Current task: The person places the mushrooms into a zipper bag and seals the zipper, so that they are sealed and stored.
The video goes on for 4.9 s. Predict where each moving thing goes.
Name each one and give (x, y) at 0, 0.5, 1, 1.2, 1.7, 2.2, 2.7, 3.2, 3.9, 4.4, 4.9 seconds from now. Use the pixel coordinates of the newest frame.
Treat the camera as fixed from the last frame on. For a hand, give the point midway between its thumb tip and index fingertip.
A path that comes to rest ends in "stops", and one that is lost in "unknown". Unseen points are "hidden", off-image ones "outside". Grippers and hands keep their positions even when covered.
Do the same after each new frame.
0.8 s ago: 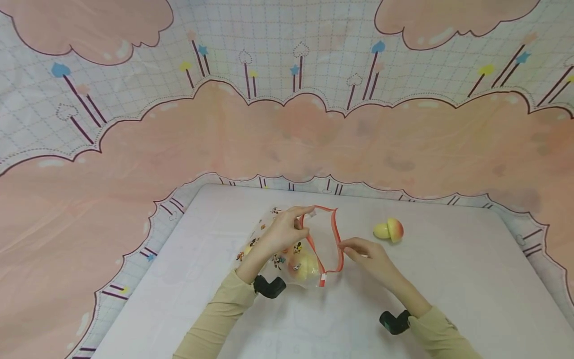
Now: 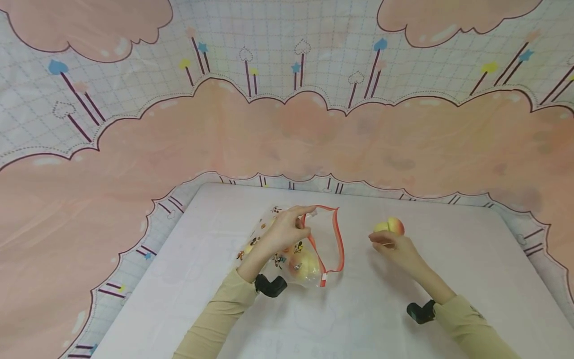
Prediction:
yellow toy mushroom with reddish cap: (390, 228) (390, 228) (390, 228) (390, 228) (390, 228) (389, 231) (389, 230) (390, 231) (388, 232) (381, 231) (379, 231)
right hand: (365, 241) (378, 234) (384, 224) (387, 222) (386, 222) (385, 226) (383, 226) (385, 226) (382, 227) (377, 228) (374, 228)

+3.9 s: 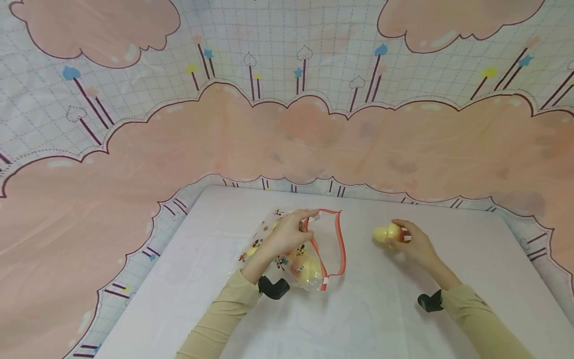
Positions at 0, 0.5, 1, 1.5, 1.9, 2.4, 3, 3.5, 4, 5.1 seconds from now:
yellow toy mushroom with reddish cap: (389, 234) (383, 234) (380, 233) (376, 234) (368, 236) (352, 238) (334, 240) (327, 242) (321, 247) (313, 246)
right hand: (384, 230) (379, 231) (375, 231) (371, 232) (364, 234) (347, 235) (328, 240) (319, 243) (316, 246) (321, 249)

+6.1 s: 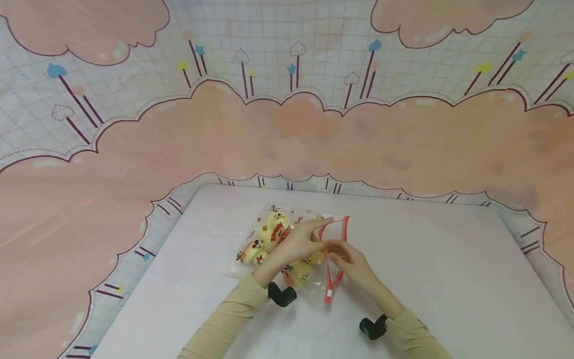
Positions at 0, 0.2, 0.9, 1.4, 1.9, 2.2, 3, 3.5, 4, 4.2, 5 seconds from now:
yellow toy mushroom with reddish cap: (308, 250) (308, 252) (308, 249) (308, 249) (308, 249) (308, 249) (308, 249) (310, 247) (315, 247) stops
left hand: (324, 231) (323, 231) (319, 235) (315, 249) (315, 260) (315, 268) (315, 298) (321, 312) (330, 301) (333, 299) (334, 301)
right hand: (321, 249) (322, 250) (331, 252) (337, 257) (340, 269) (338, 281) (324, 303) (325, 299) (328, 294) stops

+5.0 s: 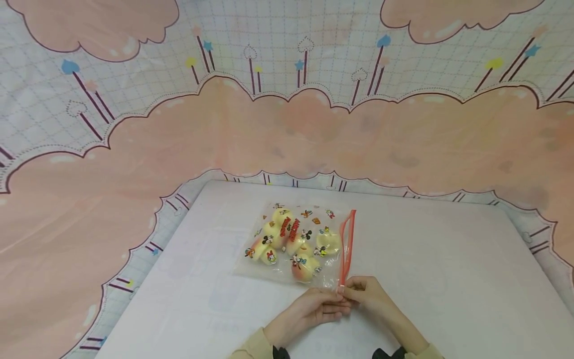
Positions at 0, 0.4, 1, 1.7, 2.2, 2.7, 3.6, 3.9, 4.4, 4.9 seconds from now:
right hand: (333, 290) (333, 291) (332, 290) (333, 288) (334, 287) (335, 285) (335, 281) (335, 280) (335, 278) (334, 275)

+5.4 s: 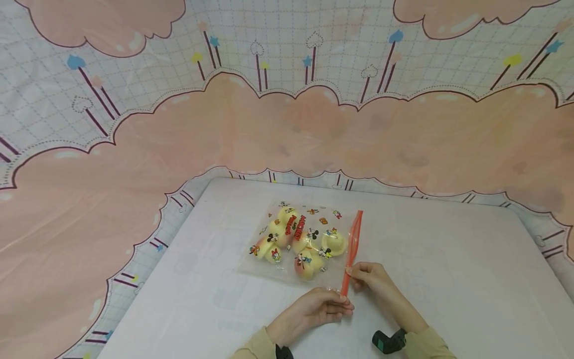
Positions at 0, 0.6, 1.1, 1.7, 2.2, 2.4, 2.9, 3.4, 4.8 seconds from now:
right hand: (341, 274) (340, 271) (340, 269) (341, 267) (341, 265) (341, 263) (341, 261) (342, 259) (342, 253)

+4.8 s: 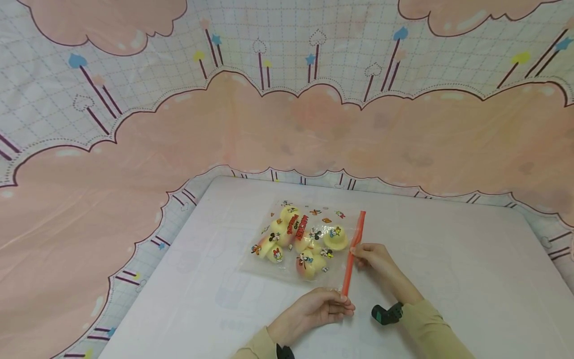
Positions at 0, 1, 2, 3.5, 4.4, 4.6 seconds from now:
yellow toy mushroom with reddish cap: (335, 237) (334, 236) (333, 234) (322, 228) stops
right hand: (344, 253) (344, 250) (345, 246) (347, 240) (350, 236) (350, 235)

